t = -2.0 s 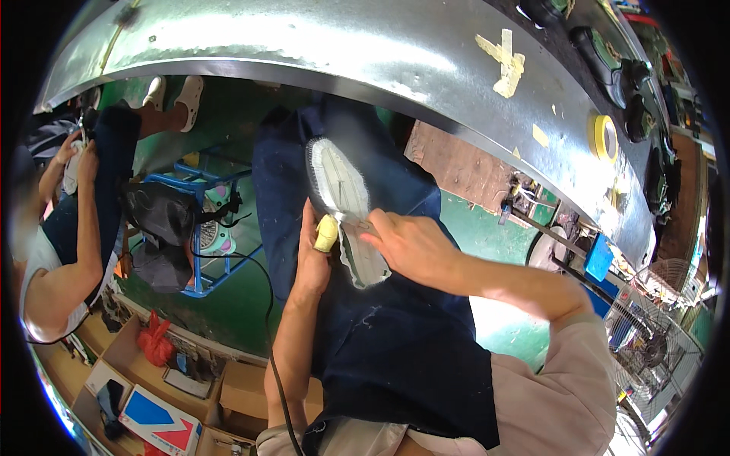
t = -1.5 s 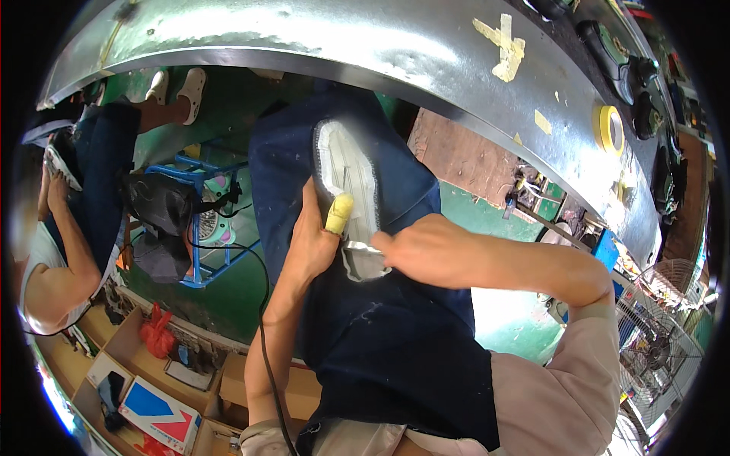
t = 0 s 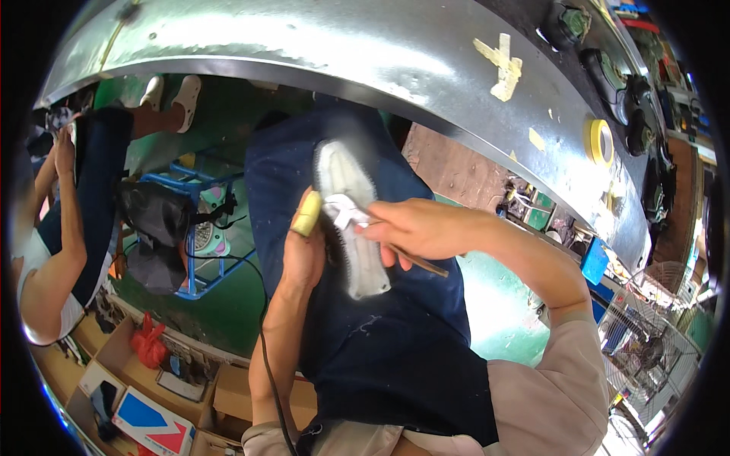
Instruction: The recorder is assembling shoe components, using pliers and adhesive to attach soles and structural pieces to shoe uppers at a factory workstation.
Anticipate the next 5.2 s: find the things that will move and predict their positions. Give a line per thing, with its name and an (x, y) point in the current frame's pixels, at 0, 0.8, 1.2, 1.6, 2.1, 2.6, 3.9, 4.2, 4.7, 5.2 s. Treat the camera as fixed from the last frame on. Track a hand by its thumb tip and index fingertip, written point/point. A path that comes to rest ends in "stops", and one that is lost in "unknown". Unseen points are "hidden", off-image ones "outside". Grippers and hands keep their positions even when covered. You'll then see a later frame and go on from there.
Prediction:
black shoe on green last: (350, 219) (336, 222) (334, 217) (338, 214) (514, 48) (579, 33) stops
metal lasting pliers: (379, 234) (428, 232) (470, 137) (480, 74) (480, 74) (480, 74) (480, 74) (480, 74) (486, 57) (323, 136)
left hand: (310, 198)/(331, 180) (301, 197)/(339, 182) (287, 209)/(337, 202) (306, 217)/(306, 196) (311, 220)/(294, 173) (261, 213)/(263, 200) (282, 210)/(320, 187) (290, 201)/(329, 181) (325, 169)/(309, 134) (319, 180)/(298, 139)
right hand: (366, 228)/(378, 239) (431, 230)/(417, 231) (470, 159)/(477, 132) (408, 249)/(398, 219) (567, 35)/(528, 32) outside (405, 275)/(390, 259) (409, 191)/(415, 165) (481, 83)/(497, 56) (341, 155)/(340, 131)

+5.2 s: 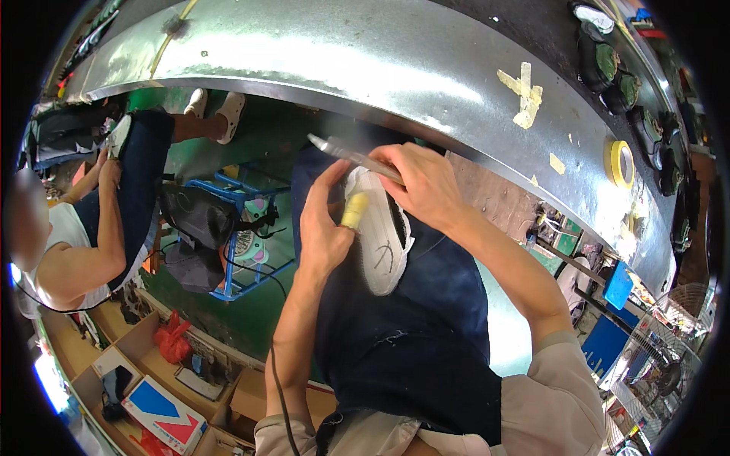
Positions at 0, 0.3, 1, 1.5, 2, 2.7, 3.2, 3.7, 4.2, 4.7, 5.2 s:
metal lasting pliers: (363, 161) (347, 171) (399, 224) (406, 228) (421, 205) (431, 211) (403, 252) (389, 223) (390, 242) (396, 272) (389, 245)
black shoe on green last: (378, 228) (375, 232) (372, 236) (375, 246) (372, 246) (419, 269) (382, 223) (389, 221) (384, 220) (376, 222) (386, 222)
left hand: (358, 200)/(340, 162) (336, 204)/(338, 156) (347, 196)/(344, 169) (368, 208)/(367, 176) (371, 200)/(362, 171) (430, 383)/(444, 335) (339, 219)/(351, 196) (349, 223)/(347, 196) (359, 229)/(350, 201) (363, 230)/(354, 202) (398, 256)/(345, 204)
right hand: (379, 178)/(379, 157) (369, 178)/(365, 162) (397, 224)/(387, 237) (400, 245)/(408, 242) (410, 229)/(416, 212) (427, 230)/(414, 233) (411, 267)/(420, 266) (393, 239)/(402, 238) (388, 254)/(406, 249) (408, 283)/(423, 270) (398, 258)/(410, 245)

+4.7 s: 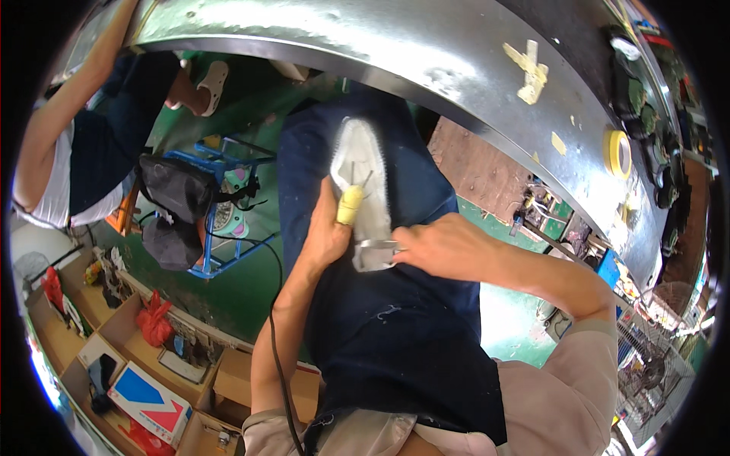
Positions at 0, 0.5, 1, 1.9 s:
metal lasting pliers: (386, 245) (379, 215) (384, 204) (371, 172)
left hand: (350, 200)/(342, 171) (388, 228)/(332, 171) (346, 184)/(350, 166) (394, 205)/(356, 172)
right hand: (398, 257)/(414, 244) (389, 230)/(402, 217) (386, 218)/(392, 222) (380, 194)/(396, 180)

